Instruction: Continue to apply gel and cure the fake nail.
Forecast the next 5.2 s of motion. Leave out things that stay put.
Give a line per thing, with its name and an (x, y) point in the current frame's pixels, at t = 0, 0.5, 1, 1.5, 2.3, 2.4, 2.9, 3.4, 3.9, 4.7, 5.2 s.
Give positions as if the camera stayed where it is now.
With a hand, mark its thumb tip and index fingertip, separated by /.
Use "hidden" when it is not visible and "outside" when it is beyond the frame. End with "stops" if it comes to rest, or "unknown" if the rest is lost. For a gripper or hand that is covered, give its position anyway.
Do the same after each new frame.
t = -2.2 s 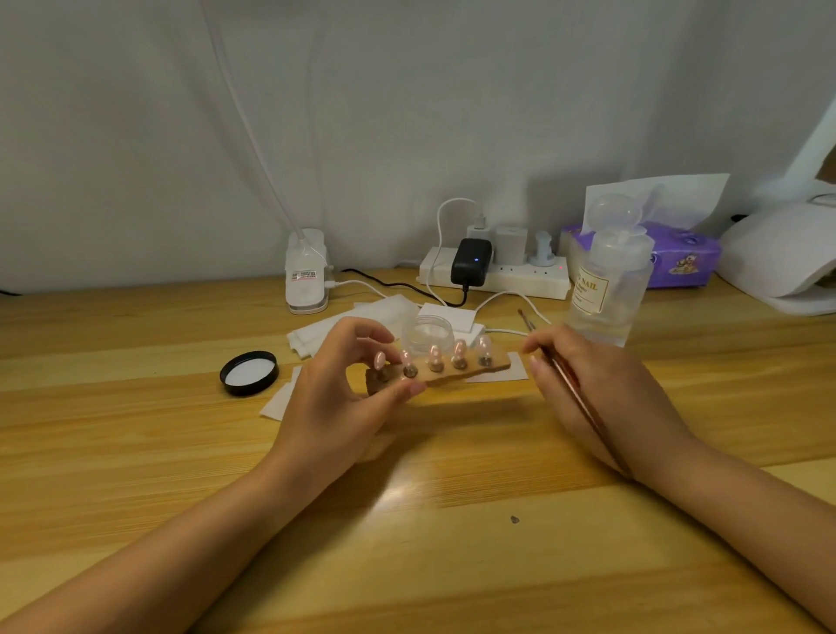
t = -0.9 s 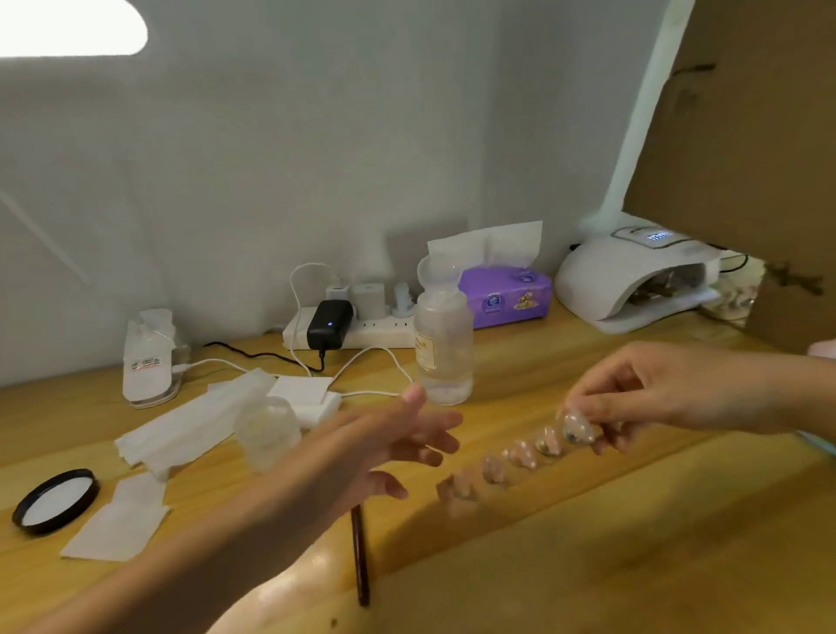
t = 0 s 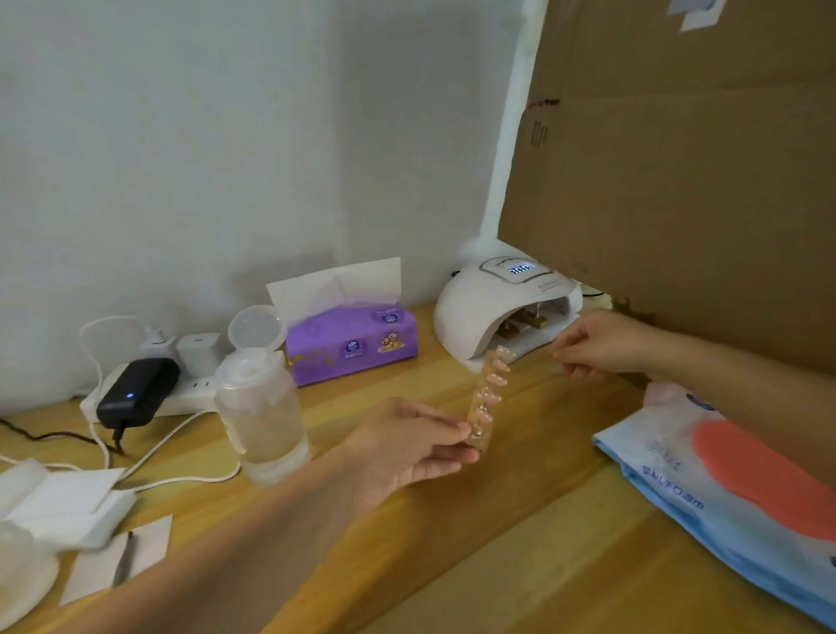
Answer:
wooden strip holding fake nails: (487, 403) (512, 361) (517, 355) (512, 339) (522, 326) (521, 326) (522, 328) (522, 328) (522, 328) (522, 328) hidden
brown-handled nail brush: (124, 562) (124, 562) (124, 562) (124, 562) (124, 562) (124, 562) (124, 562) (124, 562) (124, 562) outside outside
left hand: (472, 434)/(476, 433) (507, 383)/(511, 383) (514, 378)/(514, 377) (525, 351)/(514, 353) (519, 342)/(523, 337) (522, 347)/(526, 337) (546, 363)/(528, 336) (517, 427)/(530, 395) (121, 546)/(161, 595) outside outside
right hand: (548, 353)/(541, 357) (516, 333)/(518, 325) (524, 332)/(534, 313) (531, 325)/(539, 309) (535, 340)/(546, 362) (550, 335)/(568, 355) (527, 268)/(498, 259) (517, 271)/(500, 251) (349, 342)/(382, 346) (127, 633)/(135, 626) outside

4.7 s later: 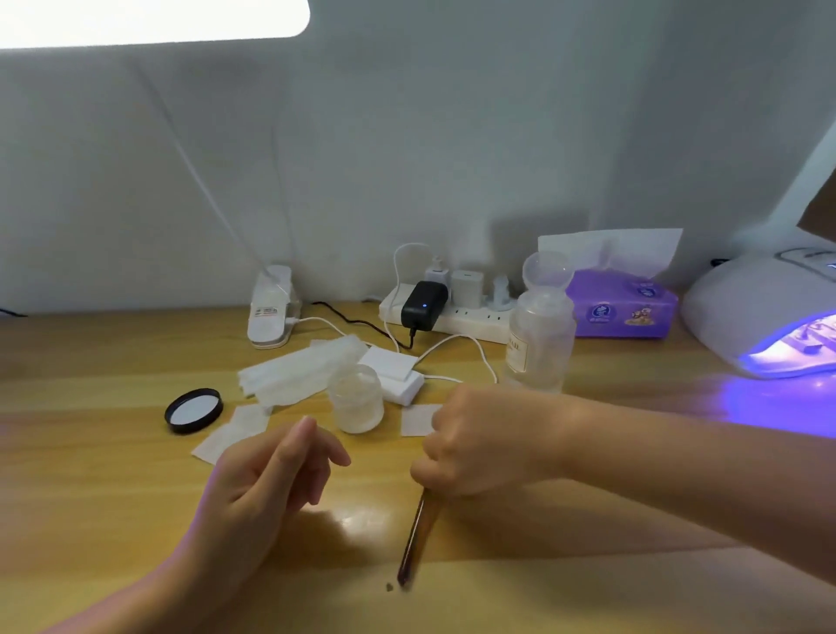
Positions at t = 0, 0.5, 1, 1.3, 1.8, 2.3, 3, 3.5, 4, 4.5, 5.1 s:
brown-handled nail brush: (419, 516) (361, 364) (146, 389) (79, 392) (71, 415) (66, 417) (77, 371) (306, 350) (451, 334) (421, 326) (391, 335)
wooden strip holding fake nails: hidden hidden outside outside outside hidden hidden (268, 468) (359, 476) (317, 480) (350, 467)
pink fake nail on metal stand: hidden hidden hidden hidden hidden hidden hidden hidden hidden (280, 459) (312, 443)
pink fake nail on metal stand: hidden hidden hidden hidden hidden hidden hidden hidden hidden (303, 461) (334, 444)
left hand: (306, 418)/(347, 461) (160, 393)/(214, 430) outside/(21, 414) outside outside outside (22, 436)/(23, 431) (303, 477)/(289, 466) (374, 488)/(400, 412) (289, 487)/(287, 460) (324, 467)/(318, 443)
right hand: (443, 468)/(449, 465) (282, 342)/(286, 334) (13, 337)/(20, 367) outside outside outside outside (186, 291)/(175, 320) (352, 279)/(350, 325) (330, 317)/(368, 345) (317, 349)/(347, 364)

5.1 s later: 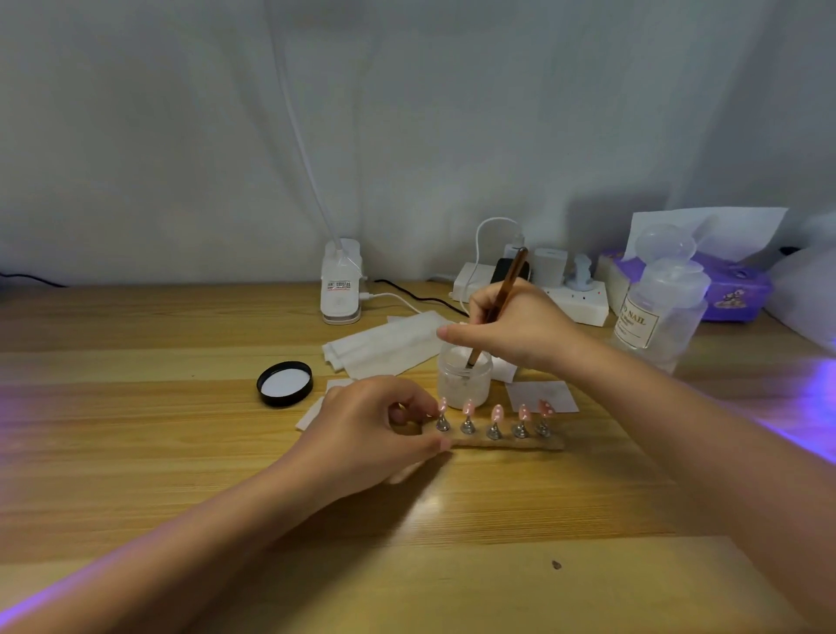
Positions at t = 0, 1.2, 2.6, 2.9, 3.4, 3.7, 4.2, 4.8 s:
brown-handled nail brush: (496, 309) (607, 362) (569, 440) (569, 440) (571, 450) (573, 433) (571, 455) (577, 453)
left hand: (458, 441)/(448, 415) (458, 423)/(460, 406) (444, 410)/(455, 394) (447, 409)/(456, 392) (448, 407)/(451, 399) stops
right hand: (433, 319)/(473, 334) (592, 296)/(529, 332) (521, 376)/(479, 420) (514, 376)/(479, 420) (518, 378)/(477, 413) (524, 371)/(488, 406) (510, 385)/(476, 425) (518, 380)/(478, 419)

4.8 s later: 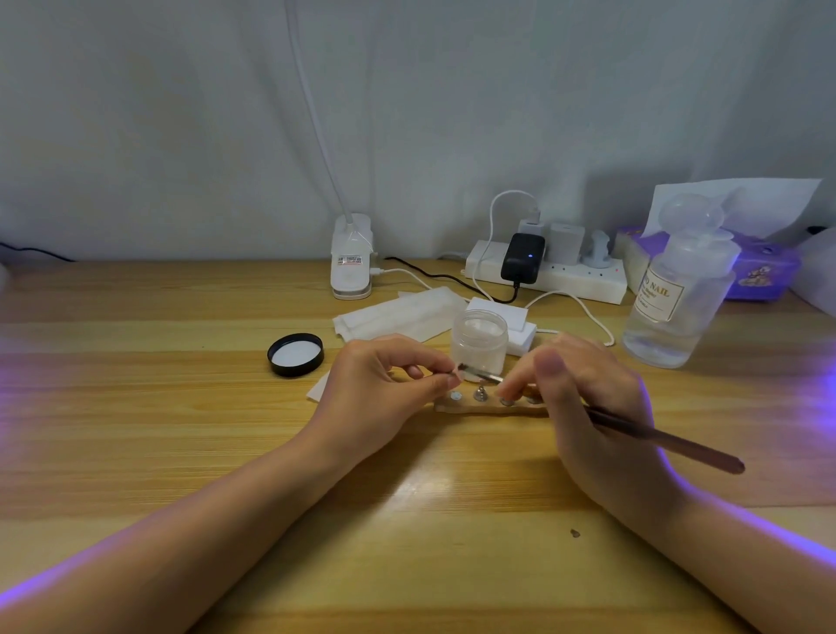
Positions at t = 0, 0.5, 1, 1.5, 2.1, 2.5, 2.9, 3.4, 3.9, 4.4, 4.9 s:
brown-handled nail brush: (601, 417) (594, 403) (596, 413) (594, 402) (584, 409) (600, 402) (602, 406) (610, 404) (612, 411) (595, 399) (602, 403)
right hand: (541, 341)/(495, 386) (542, 338)/(498, 382) (535, 340)/(493, 384) (539, 340)/(497, 382) (529, 340)/(486, 377) (543, 341)/(496, 383) (536, 339)/(493, 387) (560, 337)/(504, 385) (545, 343)/(500, 397) (544, 336)/(494, 376) (550, 334)/(503, 382)

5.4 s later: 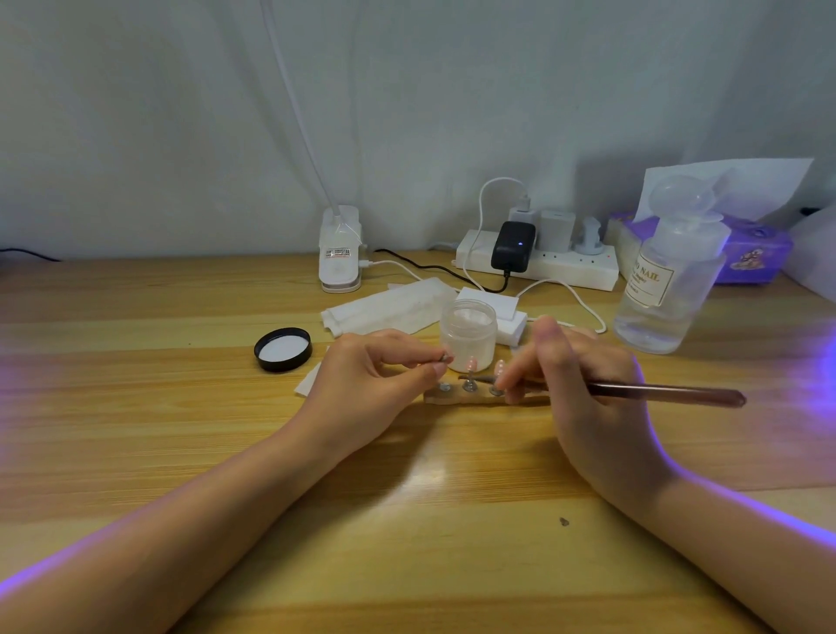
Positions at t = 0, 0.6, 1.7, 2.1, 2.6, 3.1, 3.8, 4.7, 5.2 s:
brown-handled nail brush: (601, 388) (603, 388) (599, 388) (599, 390) (592, 389) (582, 380) (591, 368) (521, 378) (520, 380)
pink fake nail on metal stand: (447, 361) (447, 362) (446, 366) (446, 362) (447, 359) (444, 357) (444, 356) (454, 376) (445, 372)
left hand: (448, 364)/(459, 348) (448, 365)/(459, 349) (447, 373)/(463, 348) (446, 372)/(461, 347) (448, 371)/(459, 353) (447, 364)/(454, 348) (449, 365)/(460, 347) (463, 390)/(452, 355) (460, 391)/(451, 349)
right hand: (540, 319)/(499, 380) (543, 321)/(497, 373) (538, 322)/(498, 384) (543, 318)/(495, 374) (532, 323)/(490, 375) (533, 316)/(487, 362) (541, 302)/(497, 338) (450, 375)/(472, 348) (459, 370)/(469, 348)

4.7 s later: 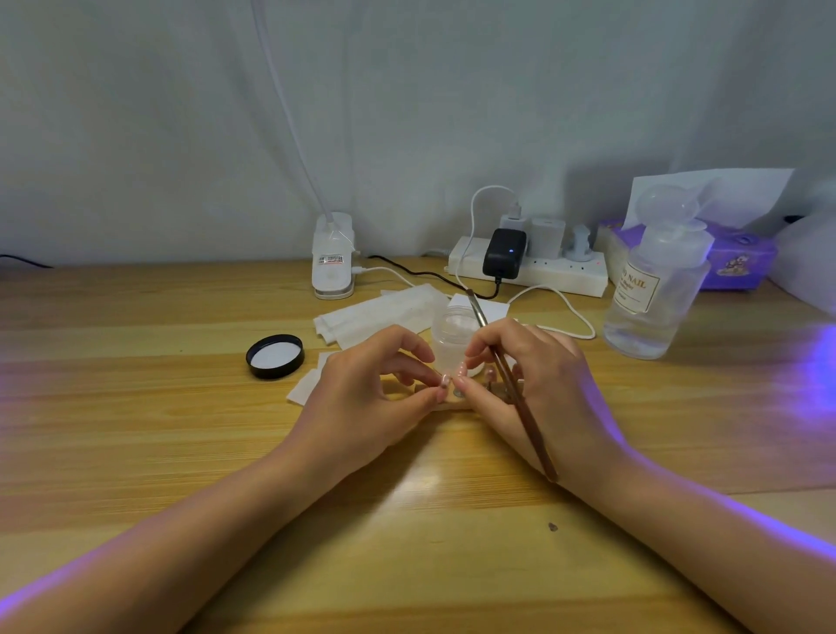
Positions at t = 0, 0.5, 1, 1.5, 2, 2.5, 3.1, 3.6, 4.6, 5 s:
brown-handled nail brush: (511, 384) (510, 386) (518, 386) (554, 366) (519, 266) (496, 261) (563, 260) (626, 283) (581, 420) (579, 416)
pink fake nail on metal stand: (462, 375) (462, 379) (462, 372) (445, 357) (433, 347) stops
left hand: (454, 397)/(442, 362) (451, 398)/(442, 356) (470, 400)/(476, 349) (455, 368)/(459, 343) (438, 359)/(447, 342) (437, 357)/(447, 340) (436, 358)/(446, 334) (435, 359)/(447, 339) (435, 359)/(449, 330) (435, 360)/(451, 333)
right hand: (441, 382)/(462, 354) (450, 377)/(459, 355) (456, 374)/(465, 352) (490, 323)/(483, 308) (452, 257)/(483, 286) (434, 263)/(474, 276) (522, 225)/(529, 263) (592, 224)/(552, 265) (529, 347)/(478, 376) (537, 345)/(477, 375)

